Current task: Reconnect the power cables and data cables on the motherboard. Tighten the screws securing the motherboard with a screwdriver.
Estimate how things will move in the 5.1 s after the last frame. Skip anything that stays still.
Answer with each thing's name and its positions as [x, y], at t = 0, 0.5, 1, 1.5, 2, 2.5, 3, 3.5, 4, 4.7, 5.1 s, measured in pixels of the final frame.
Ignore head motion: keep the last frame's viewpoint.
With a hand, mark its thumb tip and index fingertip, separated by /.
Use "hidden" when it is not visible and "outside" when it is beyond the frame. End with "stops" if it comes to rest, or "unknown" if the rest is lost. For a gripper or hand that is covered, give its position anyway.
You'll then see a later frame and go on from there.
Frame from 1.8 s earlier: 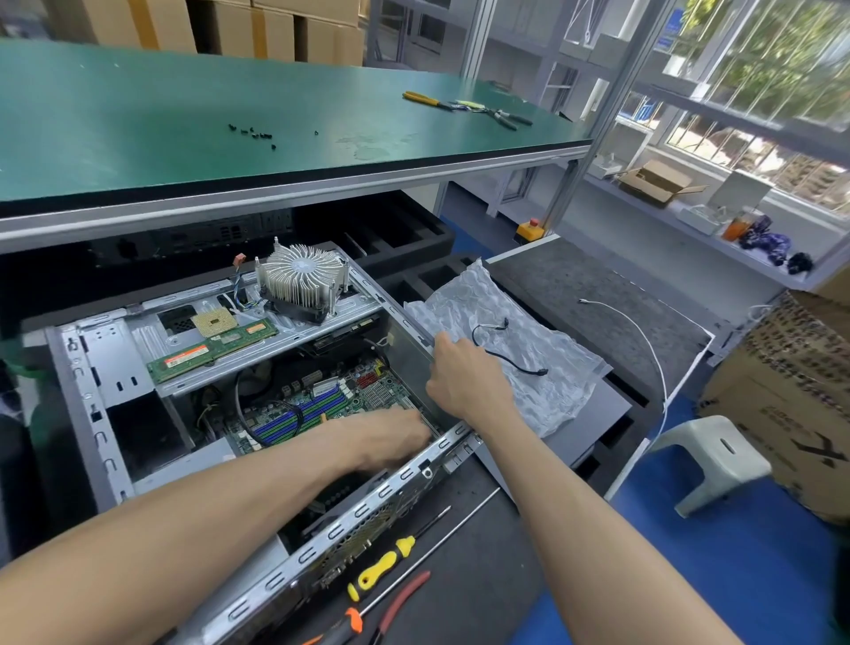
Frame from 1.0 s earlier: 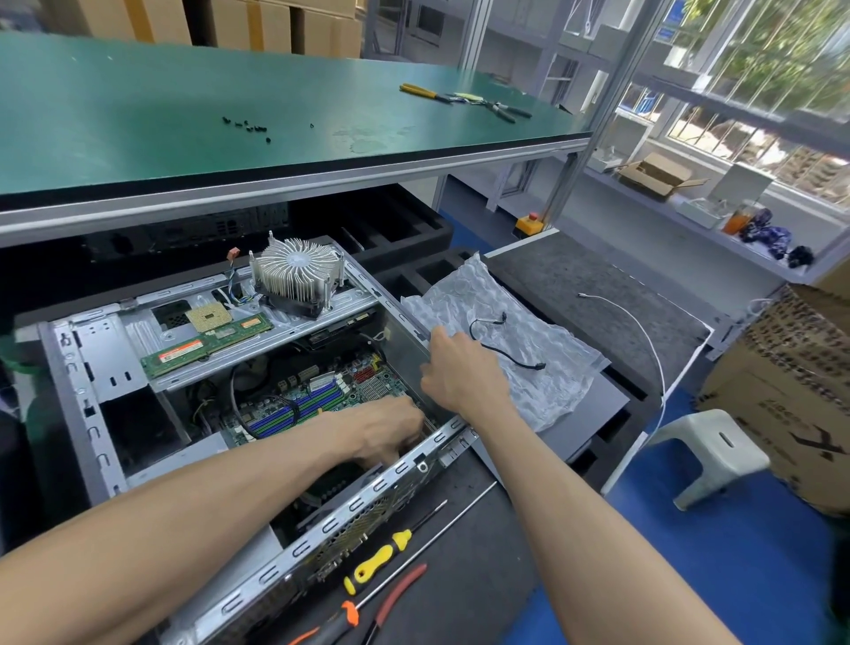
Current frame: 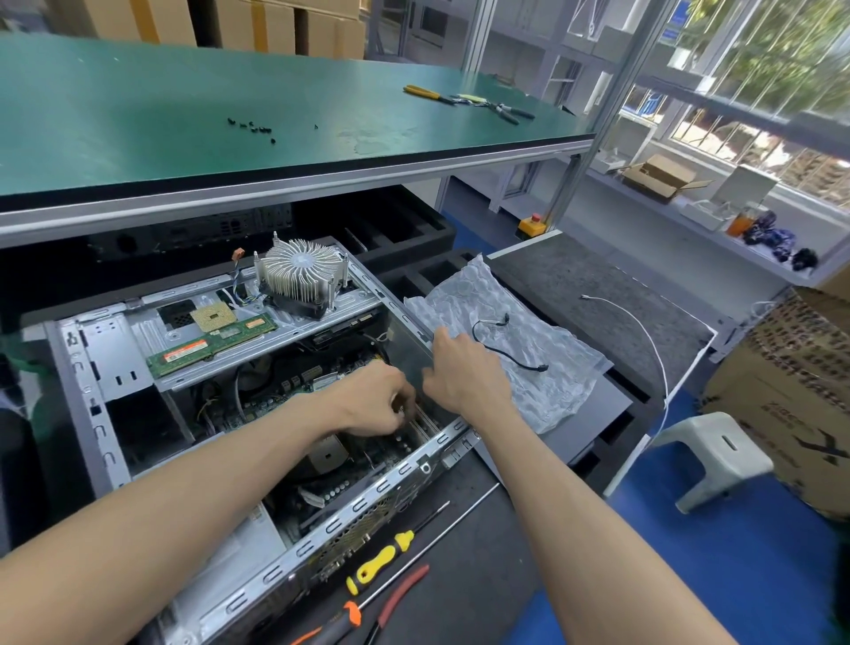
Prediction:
long screwdriver with orange and black handle: [352, 613] [352, 613] [352, 613] [352, 613] [352, 613] [352, 613] [352, 613] [352, 613] [323, 638] [342, 508] [282, 342]
left hand: [400, 415]/[407, 420] [338, 433]/[334, 420] [340, 429]/[343, 364] [309, 381]/[323, 379] [349, 384]/[352, 389] [348, 397]/[343, 402] [371, 460]/[352, 480] [372, 481]/[340, 491] [370, 480]/[338, 494] [361, 458]/[345, 472] [352, 459]/[348, 457]
right hand: [429, 364]/[441, 352] [433, 364]/[444, 356] [433, 364]/[442, 354] [435, 365]/[442, 356] [424, 354]/[438, 342] [391, 413]/[392, 419] [388, 443]/[391, 472] [380, 579]/[378, 558] [339, 635]/[328, 603] [340, 522]/[334, 488] [275, 355]/[245, 307]

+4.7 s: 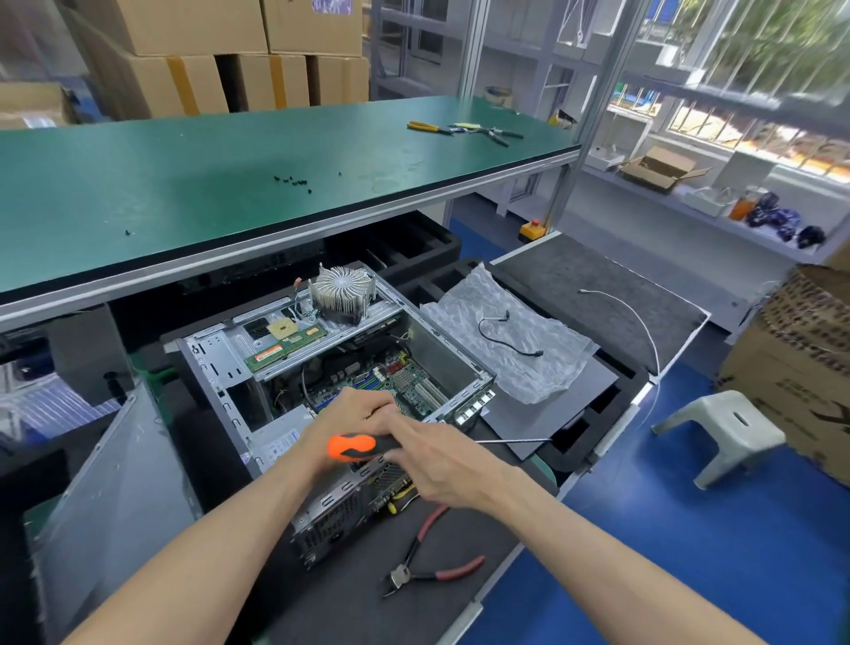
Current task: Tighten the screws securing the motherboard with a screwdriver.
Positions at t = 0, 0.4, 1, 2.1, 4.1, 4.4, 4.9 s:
long screwdriver with orange and black handle: [385, 444] [342, 337] [304, 332] [409, 339] [352, 340] [351, 340] [345, 345]
left hand: [395, 413]/[385, 425] [389, 417]/[386, 417] [354, 388]/[352, 373] [294, 399]/[301, 411] [304, 417]/[305, 416] stops
right hand: [385, 447]/[380, 428] [342, 343]/[323, 317] [293, 344]/[286, 319] [380, 350]/[375, 369] [334, 357]/[336, 376] [332, 360]/[334, 377] [326, 365]/[329, 381]

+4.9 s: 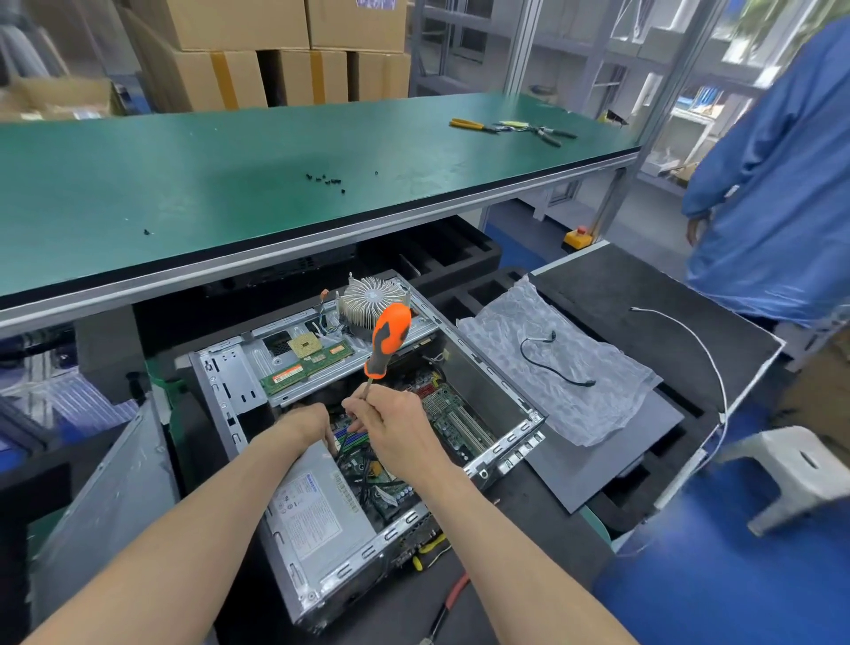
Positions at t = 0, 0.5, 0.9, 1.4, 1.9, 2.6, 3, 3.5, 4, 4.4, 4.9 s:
long screwdriver with orange and black handle: [375, 371] [316, 362] [329, 355] [313, 331] [334, 358] stops
left hand: [325, 449]/[329, 448] [328, 409]/[347, 407] [334, 426]/[348, 428] [351, 431]/[355, 435] [364, 400]/[374, 432] [363, 396]/[360, 444] [361, 397]/[358, 444] [363, 398]/[359, 446] [365, 404]/[356, 449] [345, 440]/[346, 440] [326, 422]/[332, 444]
right hand: [352, 395]/[355, 414] [312, 393]/[323, 415] [320, 386]/[339, 410] [282, 305]/[317, 291] [336, 333]/[324, 327] [292, 310]/[328, 312] [330, 334]/[311, 328] [331, 333]/[314, 335] [315, 319]/[326, 310] [339, 334]/[316, 327] [347, 329]/[326, 338]

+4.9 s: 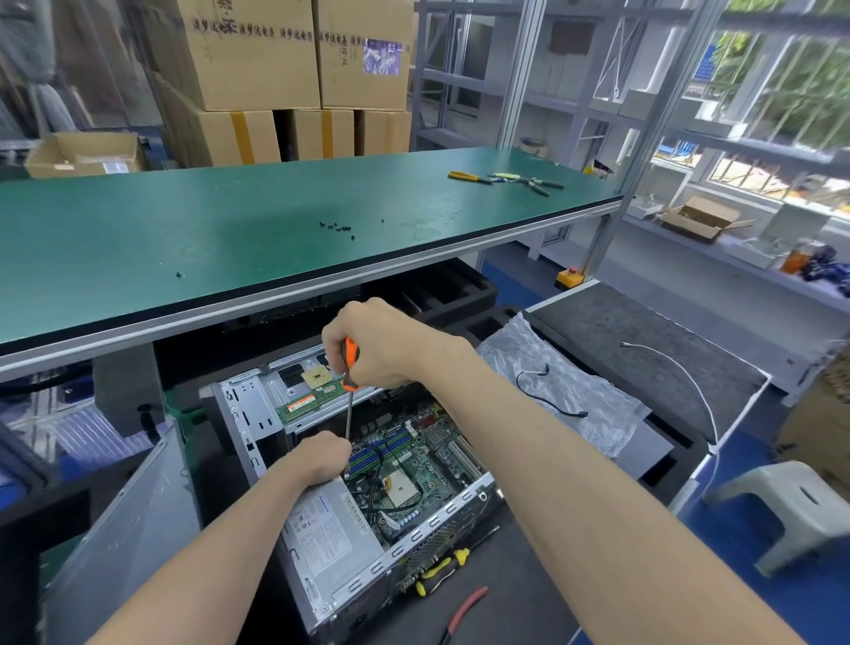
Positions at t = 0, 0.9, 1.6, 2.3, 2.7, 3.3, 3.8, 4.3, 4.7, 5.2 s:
long screwdriver with orange and black handle: [349, 384] [361, 376] [356, 377] [360, 379] [360, 377] [369, 380] [384, 379] [372, 383] stops
left hand: [335, 449]/[340, 470] [333, 464]/[352, 468] [334, 467]/[351, 466] stops
right hand: [362, 360]/[343, 368] [360, 347]/[354, 350] [348, 353]/[349, 352] [369, 361]/[352, 348] [355, 359]/[349, 340] [371, 353]/[361, 338] [380, 350]/[384, 339] [383, 366]/[366, 354] [381, 367]/[362, 357] [358, 359]/[370, 351]

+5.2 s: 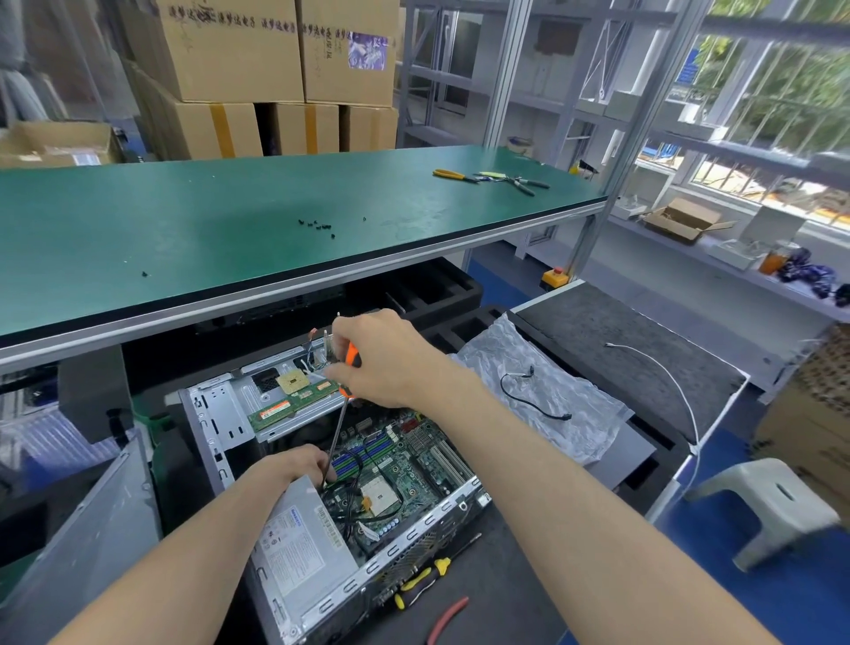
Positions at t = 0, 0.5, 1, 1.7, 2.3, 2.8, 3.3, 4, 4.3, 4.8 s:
long screwdriver with orange and black handle: [347, 392] [354, 392] [363, 397] [361, 396] [386, 381] [385, 396] [388, 390] [400, 371] [429, 365] [444, 347]
left hand: [307, 481]/[326, 479] [306, 478]/[321, 476] [308, 479]/[325, 478] [308, 479]/[323, 480] [308, 467]/[322, 471] [313, 485]/[304, 483] [307, 481]/[306, 482] [319, 483]/[318, 484] [343, 459]/[340, 472] [384, 406]/[369, 411]
right hand: [331, 367]/[344, 358] [340, 364]/[360, 365] [343, 360]/[370, 360] [345, 371]/[359, 359] [385, 350]/[392, 343] [381, 364]/[392, 360] [387, 357]/[396, 355] [407, 336]/[413, 335] [437, 331]/[440, 324] [448, 335]/[453, 328]

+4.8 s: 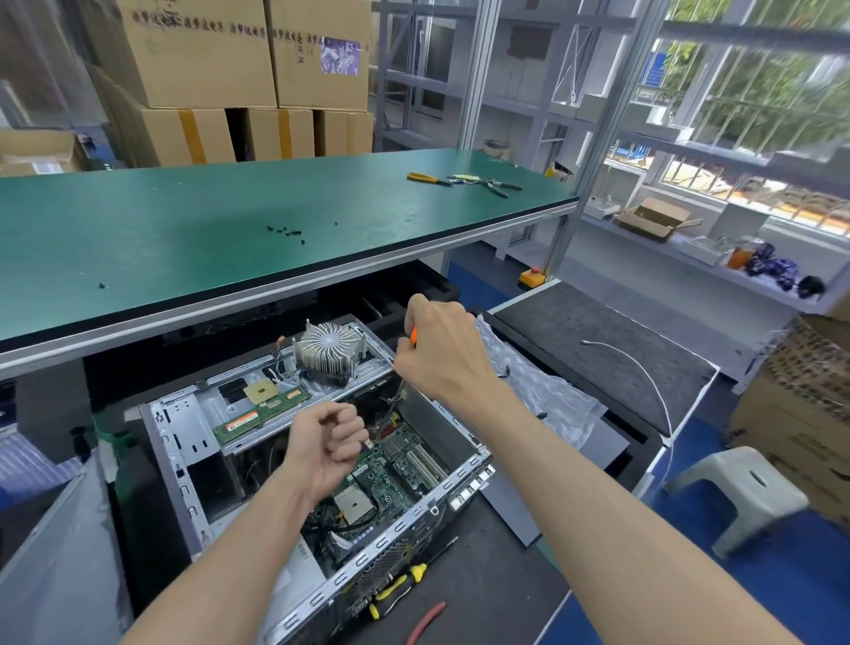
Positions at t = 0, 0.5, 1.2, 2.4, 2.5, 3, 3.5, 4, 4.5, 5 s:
long screwdriver with orange and black handle: [409, 351] [411, 355] [393, 363] [387, 366] [388, 360] [385, 381] [388, 369] [387, 372] [390, 368] [393, 367]
left hand: [353, 412]/[337, 418] [388, 408]/[389, 400] [388, 404]/[391, 394] [385, 412]/[387, 412] [386, 411]/[387, 410] [388, 411]/[386, 404] [386, 418]/[384, 409] [389, 418]/[389, 422] [386, 421]/[385, 421] [370, 450]/[377, 425]
right hand: [412, 338]/[418, 332] [412, 344]/[418, 338] [393, 332]/[393, 333] [395, 348]/[372, 350] [372, 340]/[380, 326] [359, 336]/[389, 333] [364, 331]/[398, 330] [361, 325]/[388, 330] [371, 326]/[399, 332] [392, 337]/[395, 340]

